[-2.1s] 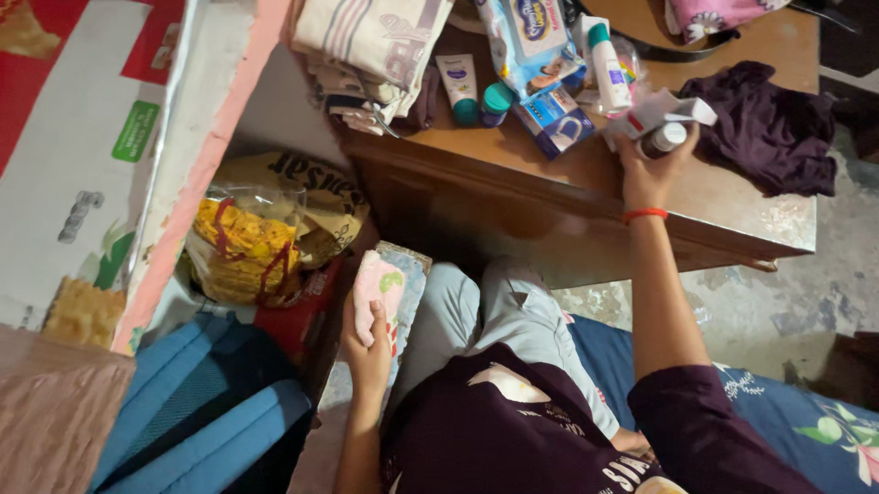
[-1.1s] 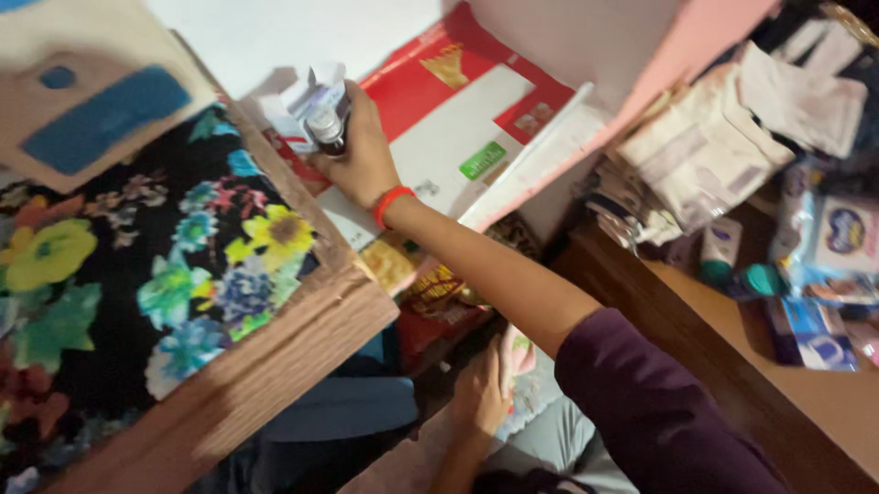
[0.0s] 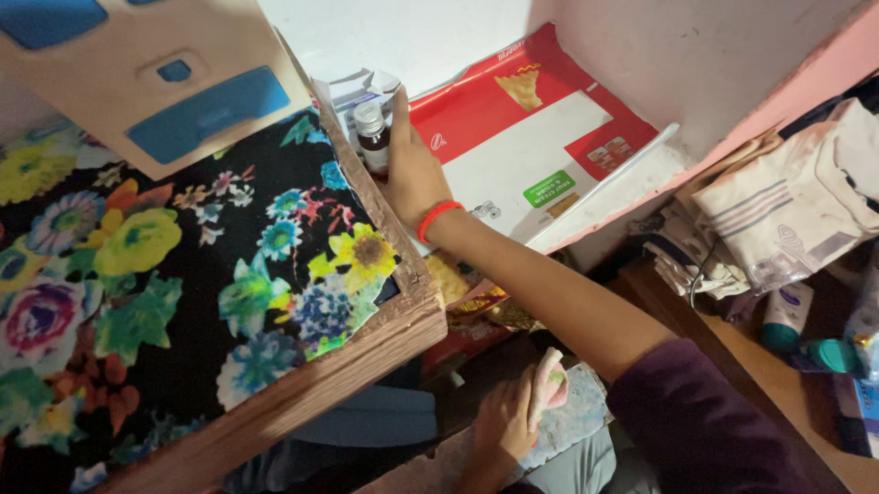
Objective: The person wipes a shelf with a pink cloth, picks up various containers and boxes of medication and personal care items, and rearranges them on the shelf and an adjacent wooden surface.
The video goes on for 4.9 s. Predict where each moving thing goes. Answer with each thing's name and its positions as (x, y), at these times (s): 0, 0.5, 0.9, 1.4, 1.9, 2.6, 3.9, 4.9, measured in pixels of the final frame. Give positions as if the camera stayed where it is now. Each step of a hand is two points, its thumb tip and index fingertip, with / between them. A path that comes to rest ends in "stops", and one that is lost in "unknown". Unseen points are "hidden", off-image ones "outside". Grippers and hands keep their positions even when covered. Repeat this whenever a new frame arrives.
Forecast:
brown medicine bottle with paper packets: (368, 132) (355, 135) (346, 138) stops
white Himalaya tube: (786, 313) (786, 313) (786, 313) (786, 313) (786, 313) (775, 305) (378, 114) hidden
small blue jar with teal lid: (824, 357) (824, 357) (824, 357) (824, 357) (802, 359) (774, 375) hidden hidden
right hand: (365, 169)/(411, 84) (368, 183)/(390, 99) (440, 231)/(459, 152) (803, 385)/(829, 360) (794, 367)/(811, 348) (757, 320)/(793, 346) (389, 163)/(411, 139) outside

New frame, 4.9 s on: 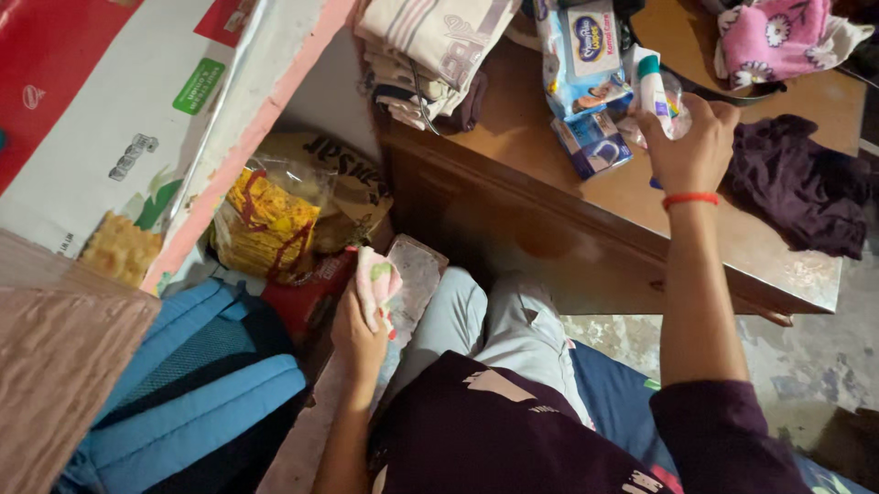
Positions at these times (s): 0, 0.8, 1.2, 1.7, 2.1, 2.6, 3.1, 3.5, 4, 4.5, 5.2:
pink cloth: (376, 284) (379, 274) (374, 268) (375, 267) (375, 266) (376, 268) (375, 266) (384, 272) (376, 283) (388, 259) (405, 257)
small blue jar with teal lid: hidden (472, 174) (109, 87) (63, 77) (73, 88) outside outside outside stops
white bottle with teal cap: (654, 96) (433, 90) outside outside stops
white medicine box: (639, 63) (639, 63) (639, 63) (639, 63) (639, 63) (639, 63) (639, 63) (639, 63) (650, 77) (684, 77) (13, 109)
left hand: (374, 304)/(357, 275) (378, 295)/(357, 263) (380, 296)/(352, 269) (379, 294)/(352, 265) (378, 295)/(352, 268) (381, 297)/(353, 268) (377, 291)/(353, 266) (383, 299)/(363, 264) (373, 302)/(356, 276) (381, 274)/(370, 246) (404, 264)/(393, 234)
right hand: (645, 118)/(685, 100) (424, 150)/(402, 93) outside outside outside (10, 104)/outside outside (294, 96)/(285, 58) (630, 109)/(665, 89) (679, 105)/(673, 106) (85, 185)/(58, 111)

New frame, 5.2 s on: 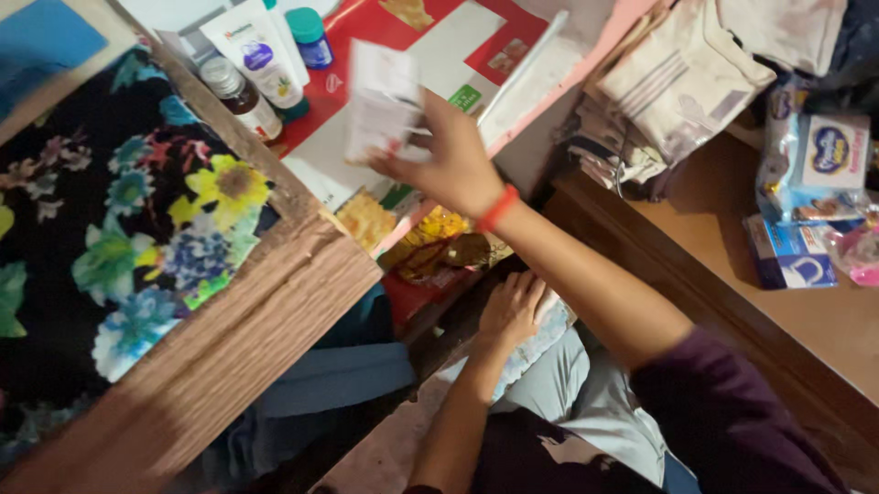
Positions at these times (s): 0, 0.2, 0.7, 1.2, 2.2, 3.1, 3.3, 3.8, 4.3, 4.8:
pink cloth: (547, 299) (542, 306) (543, 298) (537, 306) (554, 290) (551, 288) (553, 287) (554, 287) (552, 271) (561, 276)
white medicine box: (383, 103) (312, 55) (304, 41) (259, 97) (257, 124) stops
blue Jogee padlock box: (793, 252) (793, 252) (793, 252) (793, 252) (781, 261) (807, 293) (793, 333) (648, 246) (346, 180) (338, 180)
left hand: (543, 305)/(543, 274) (547, 299)/(540, 275) (536, 305)/(536, 274) (544, 302)/(538, 279) (536, 303)/(551, 273) (539, 304)/(542, 269) (540, 307)/(544, 271) (534, 313)/(543, 271) (525, 285)/(527, 260) (539, 292)/(537, 268)
right hand: (378, 164)/(386, 106) (324, 113)/(347, 63) (319, 101)/(345, 53) (297, 152)/(306, 105) (748, 270)/(819, 249) (796, 329)/(833, 318) (781, 372)/(821, 360) (663, 318)/(703, 263) (371, 242)/(370, 177) (377, 225)/(357, 176)

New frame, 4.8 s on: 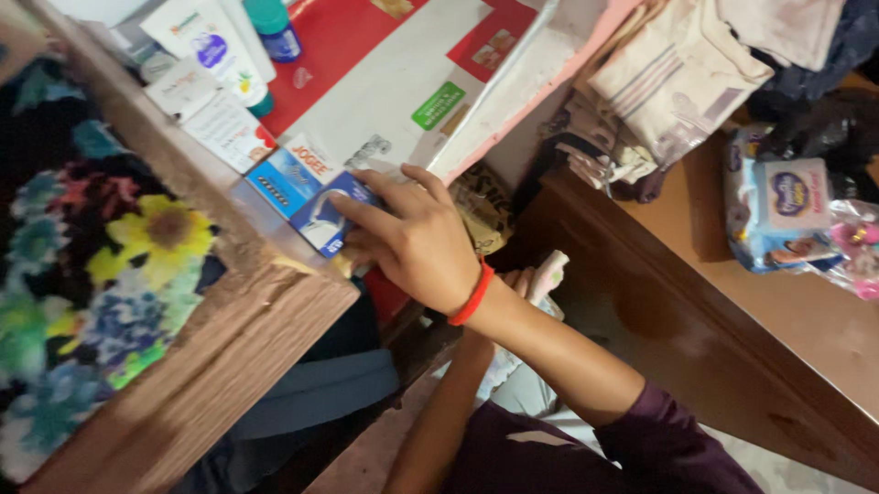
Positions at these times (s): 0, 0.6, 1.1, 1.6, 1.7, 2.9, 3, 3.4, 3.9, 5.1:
blue baby wipes pack: (783, 203) (783, 203) (783, 203) (783, 203) (783, 203) (756, 222) (764, 229) (741, 119) outside outside
black plastic bag: (817, 126) (817, 126) (817, 126) outside outside outside outside outside outside outside
left hand: (527, 292)/(524, 268) (522, 302)/(527, 267) (523, 303)/(529, 270) (525, 305)/(526, 269) (525, 305)/(526, 269) (523, 302)/(527, 271) (523, 300)/(528, 270) (526, 316)/(526, 274) (523, 310)/(523, 268) (525, 304)/(528, 270)
right hand: (358, 242)/(334, 192) (720, 254)/(825, 214) (709, 270)/(765, 240) outside outside (695, 278)/(743, 252) (739, 278)/(764, 266) (790, 232)/(806, 207) (443, 34)/outside outside

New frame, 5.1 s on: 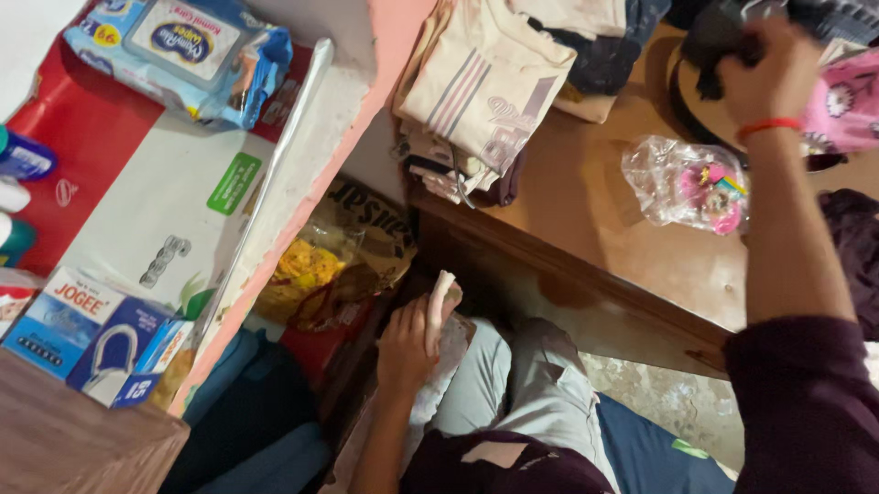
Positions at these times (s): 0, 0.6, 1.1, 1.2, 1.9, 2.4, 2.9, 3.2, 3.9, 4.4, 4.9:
black plastic bag: (725, 36) (79, 9) (136, 30) stops
clear plastic bag with pink item: (687, 185) (687, 185) (687, 185) (687, 185) (682, 184) (670, 156) (667, 154) (674, 156) (663, 172) stops
small yellow-blue box with small packet: (725, 191) (725, 191) (725, 191) (725, 191) (728, 197) (695, 184) (696, 185) (711, 183) (661, 157) (597, 124) (41, 106)
right hand: (739, 71)/(746, 36) (168, 35)/(108, 4) (541, 192)/(540, 170) (645, 194)/(653, 173) (715, 198)/(731, 178) (701, 168)/(718, 155) (682, 166)/(693, 149) (697, 150)/(710, 136) (706, 203)/(728, 187) (583, 158)/(597, 113) (49, 131)/(21, 57)

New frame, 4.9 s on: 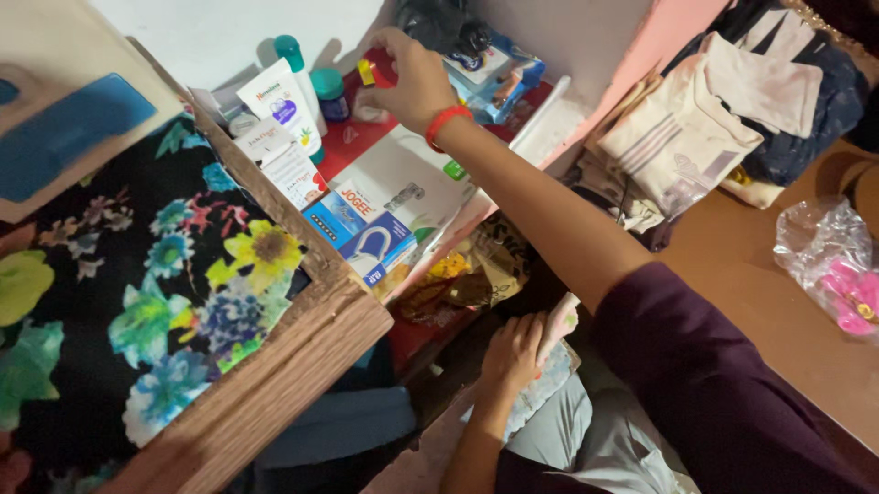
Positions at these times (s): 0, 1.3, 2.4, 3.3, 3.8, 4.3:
pink cloth: (559, 324) (559, 338) (556, 330) (583, 352) (410, 187) (543, 124)
left hand: (543, 354)/(542, 315) (545, 358)/(551, 324) (542, 357)/(538, 319) (586, 391)/(578, 352) (511, 400)/(491, 357) (516, 395)/(502, 355)
right hand: (366, 97)/(376, 46) (766, 257)/(766, 243) (466, 139)/(469, 91) (596, 352)/(578, 325) (417, 231)/(404, 200) (547, 158)/(536, 125)

